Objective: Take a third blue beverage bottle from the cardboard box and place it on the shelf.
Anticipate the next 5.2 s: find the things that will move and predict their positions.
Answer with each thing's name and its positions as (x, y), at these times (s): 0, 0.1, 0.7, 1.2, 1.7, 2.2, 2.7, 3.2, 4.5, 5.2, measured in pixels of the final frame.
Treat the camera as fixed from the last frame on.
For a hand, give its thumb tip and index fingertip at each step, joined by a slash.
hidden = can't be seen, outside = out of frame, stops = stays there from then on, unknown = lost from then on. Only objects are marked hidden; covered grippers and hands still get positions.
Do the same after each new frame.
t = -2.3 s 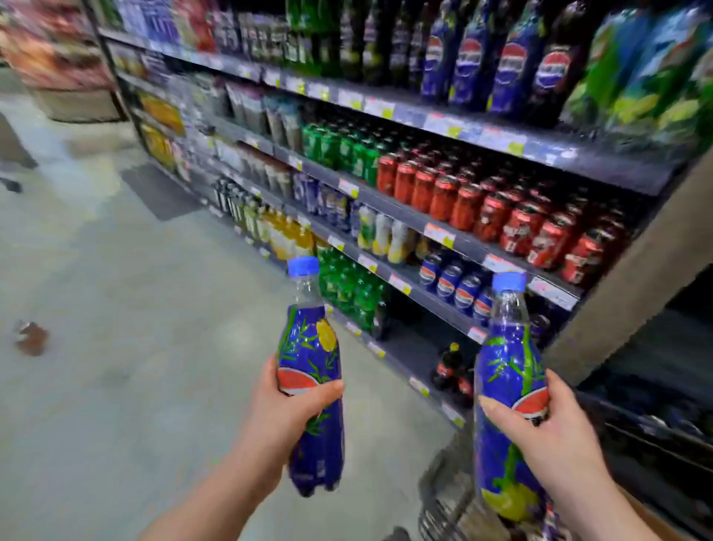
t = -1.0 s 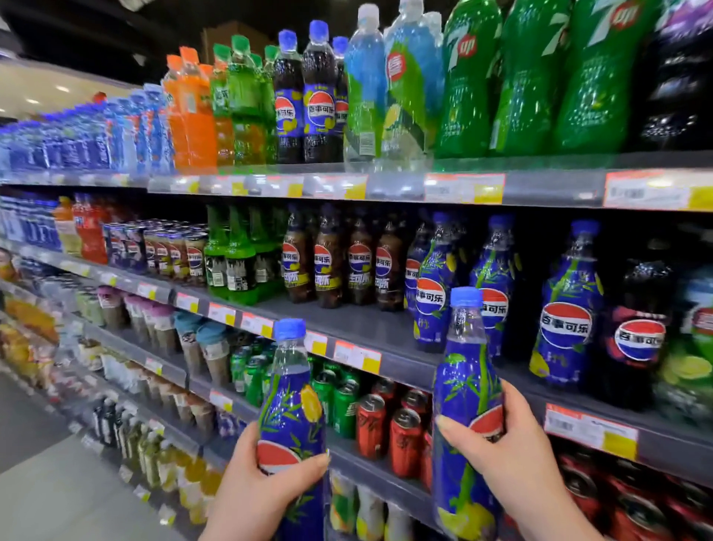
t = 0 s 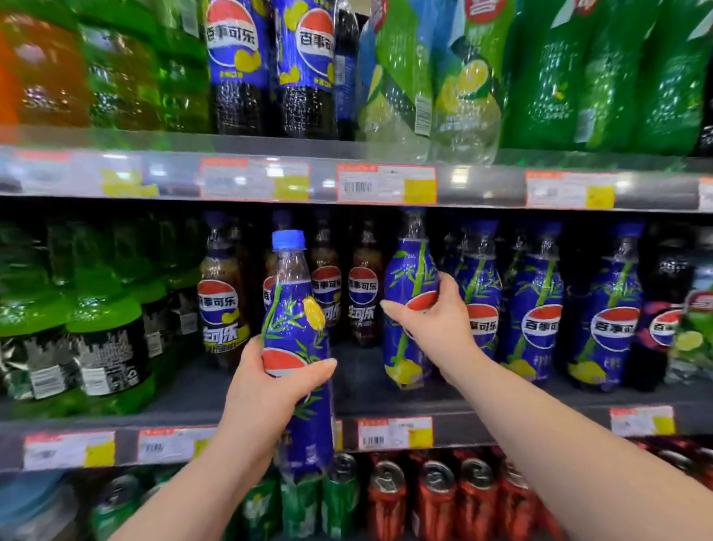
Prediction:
blue bamboo-print Pepsi bottle: (297, 357) (296, 352) (313, 351) (321, 345) (315, 334) (317, 318) (345, 317) (377, 317) (407, 310) (407, 314)
blue bamboo-print Pepsi bottle: (410, 303) (410, 302) (415, 307) (414, 306) (415, 298) (416, 298) (418, 284) stops
left hand: (342, 372)/(303, 342) (337, 366)/(302, 335) (349, 361)/(320, 334) (353, 352)/(326, 329) (351, 342)/(321, 319) (352, 324)/(322, 301) (382, 325)/(350, 303) (409, 325)/(380, 305) (439, 378)/(399, 335) (444, 374)/(393, 327)
right hand: (379, 303)/(421, 275) (379, 308)/(420, 279) (394, 345)/(442, 291) (393, 353)/(423, 316) (398, 339)/(432, 301) (401, 341)/(444, 296) (448, 331)/(448, 315) (455, 326)/(492, 281) (529, 358)/(562, 303) (516, 356)/(538, 300)

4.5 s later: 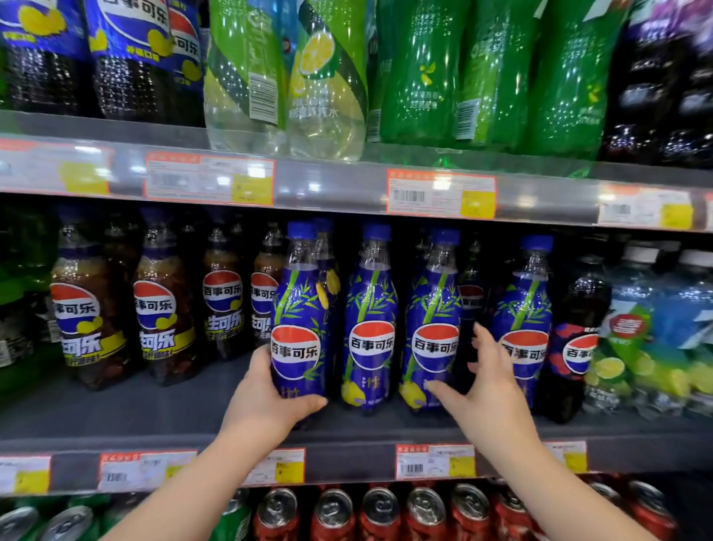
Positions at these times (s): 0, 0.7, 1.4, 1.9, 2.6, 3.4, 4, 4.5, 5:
blue bamboo-print Pepsi bottle: (433, 325) (435, 322) (432, 322) (432, 322) (433, 322) (426, 324) (436, 320) (490, 325) (500, 327)
blue bamboo-print Pepsi bottle: (524, 329) (524, 329) (514, 328) (490, 317) (499, 309) (490, 307) (495, 303) stops
right hand: (426, 383)/(471, 322) (418, 380)/(454, 317) (497, 387)/(523, 346) (480, 370)/(501, 329) (418, 355)/(457, 302) (458, 347)/(496, 322) (411, 369)/(444, 318) (466, 375)/(496, 323) (474, 381)/(498, 338)

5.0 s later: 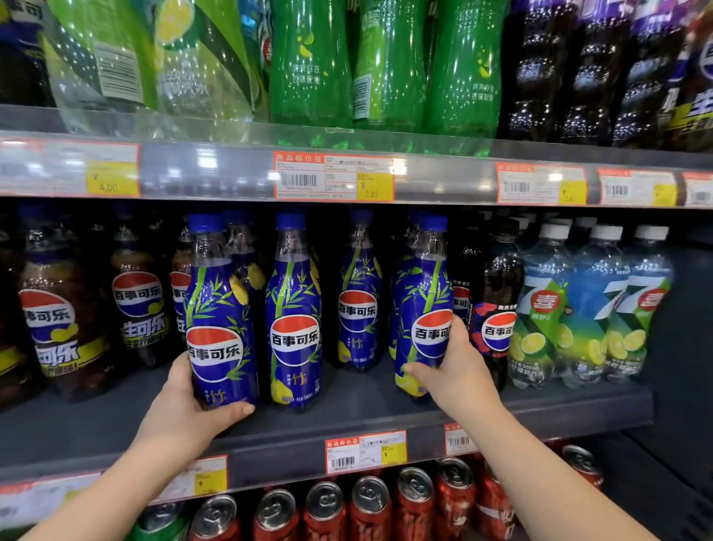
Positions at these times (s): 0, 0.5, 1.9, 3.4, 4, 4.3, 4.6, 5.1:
blue bamboo-print Pepsi bottle: (218, 326) (219, 329) (227, 323) (299, 316) stops
blue bamboo-print Pepsi bottle: (248, 286) (248, 286) (248, 286) (248, 286) (240, 302) (238, 302) (238, 305) (220, 312)
blue bamboo-print Pepsi bottle: (293, 316) (293, 316) (362, 311) stops
left hand: (254, 407)/(214, 350) (254, 409)/(211, 344) (259, 410)/(221, 352) (322, 395)/(279, 335) (261, 358)/(229, 313) (261, 356)/(228, 314) (268, 361)/(221, 306) (333, 516)/(345, 446)
right hand: (404, 368)/(427, 323) (406, 360)/(453, 294) (339, 356)/(396, 290) (348, 337)/(384, 275) (360, 340)/(386, 275) (367, 345)/(385, 279) (369, 345)/(384, 280) (399, 442)/(433, 387)

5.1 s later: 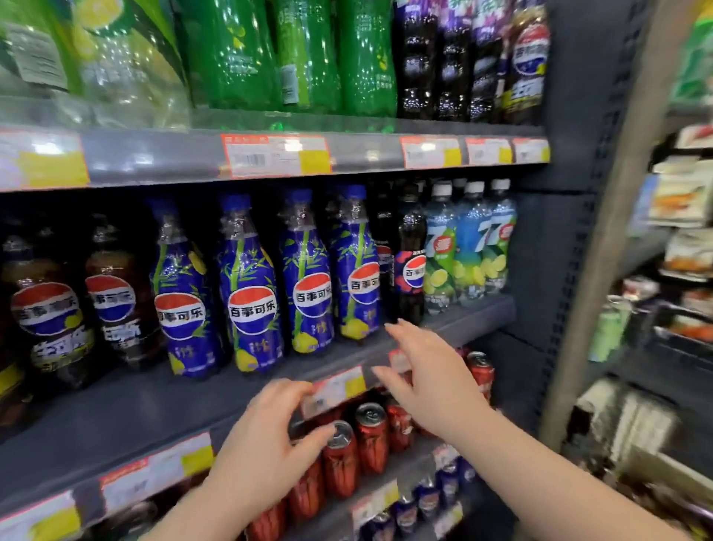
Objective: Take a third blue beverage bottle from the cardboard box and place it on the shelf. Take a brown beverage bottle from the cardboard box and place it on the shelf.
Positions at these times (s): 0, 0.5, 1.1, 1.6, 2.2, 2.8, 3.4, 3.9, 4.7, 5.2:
brown Pepsi bottle with blue cap: hidden outside outside outside outside outside (685, 522) (694, 526) outside outside
left hand: (333, 429)/(323, 386) outside outside outside outside outside outside outside outside outside
right hand: (369, 364)/(382, 322) outside outside outside outside outside/(648, 537) (697, 532)/(667, 505) (703, 536)/(679, 508) outside outside

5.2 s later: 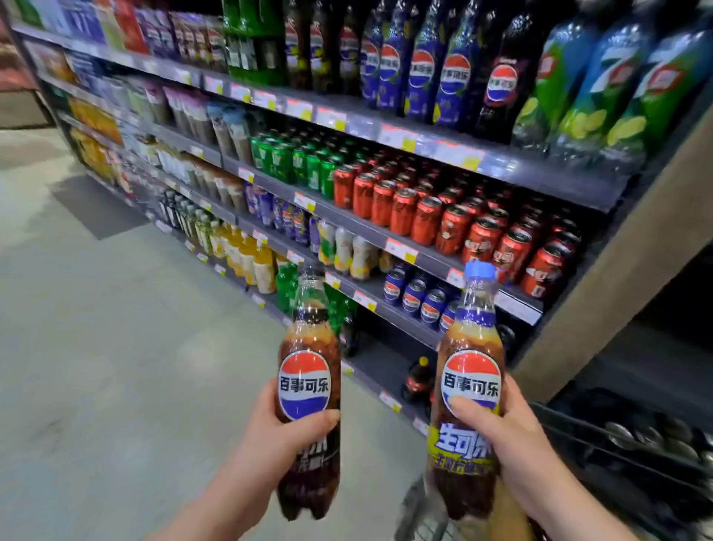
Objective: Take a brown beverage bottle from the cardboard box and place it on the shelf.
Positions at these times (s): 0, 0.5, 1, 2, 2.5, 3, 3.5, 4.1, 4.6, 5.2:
brown Pepsi bottle with black cap: (309, 393) (75, 281) (145, 156) (258, 67) (273, 60) (283, 62) (287, 47) (285, 48) (285, 49) (302, 44)
brown Pepsi bottle with blue cap: (468, 393) (206, 253) (232, 128) (324, 44) (348, 47) (354, 53) (353, 51) (353, 52) (352, 58) (352, 58)
left hand: (342, 432)/(320, 383) (44, 289)/(68, 264) (130, 153)/(152, 149) (242, 58)/(258, 55) (258, 51)/(273, 47) (268, 52)/(284, 49) (273, 38)/(289, 35) (270, 40)/(286, 38) (269, 39)/(286, 37) (293, 46)/(302, 34)
right hand: (442, 434)/(449, 370) (134, 287)/(215, 251) (197, 134)/(238, 127) (307, 40)/(331, 35) (331, 49)/(361, 30) (336, 53)/(366, 39) (337, 45)/(368, 33) (345, 49)/(365, 27) (340, 41)/(363, 14) outside

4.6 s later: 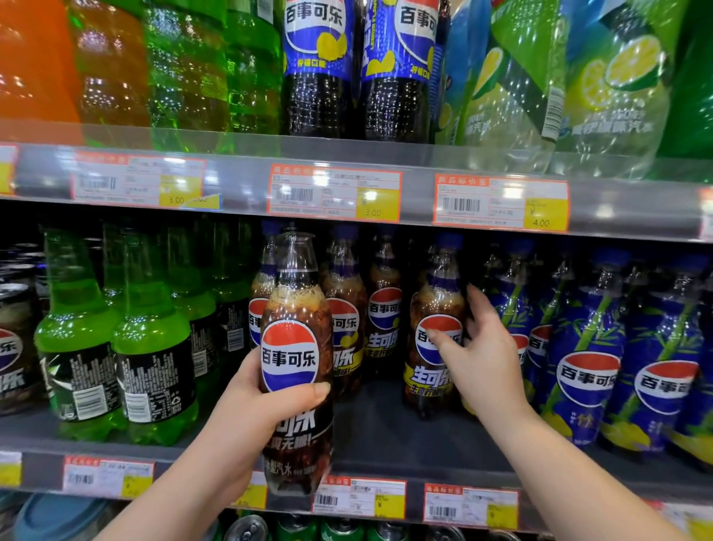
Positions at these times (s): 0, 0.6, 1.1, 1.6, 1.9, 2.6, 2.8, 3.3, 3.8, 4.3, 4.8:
brown Pepsi bottle with black cap: (295, 363) (347, 349) (386, 333) (387, 331) (387, 329) (388, 328) (383, 334) stops
brown Pepsi bottle with blue cap: (264, 307) (264, 307) (264, 307) (264, 307) (264, 307) (264, 307) (264, 307) (277, 310) stops
brown Pepsi bottle with blue cap: (344, 312) (344, 312) (344, 312) (344, 312) (344, 312) (344, 312) (344, 312) (334, 314) (333, 315) stops
left hand: (325, 402)/(312, 348) (380, 389)/(353, 332) (397, 382)/(340, 317) (349, 405)/(330, 371) (341, 376)/(315, 332) (322, 379)/(298, 339) (303, 356)/(269, 316) (299, 358)/(251, 300) (294, 359)/(250, 299) (294, 357)/(240, 300) outside/(478, 496)
right hand: (427, 326)/(462, 277) (361, 283)/(361, 263) (356, 256)/(370, 251) (371, 263)/(383, 255) (375, 255)/(384, 255) (382, 260)/(396, 217) (335, 259)/(328, 218) (319, 247)/(338, 211) (325, 247)/(342, 208) (319, 248)/(349, 201) outside/(592, 464)

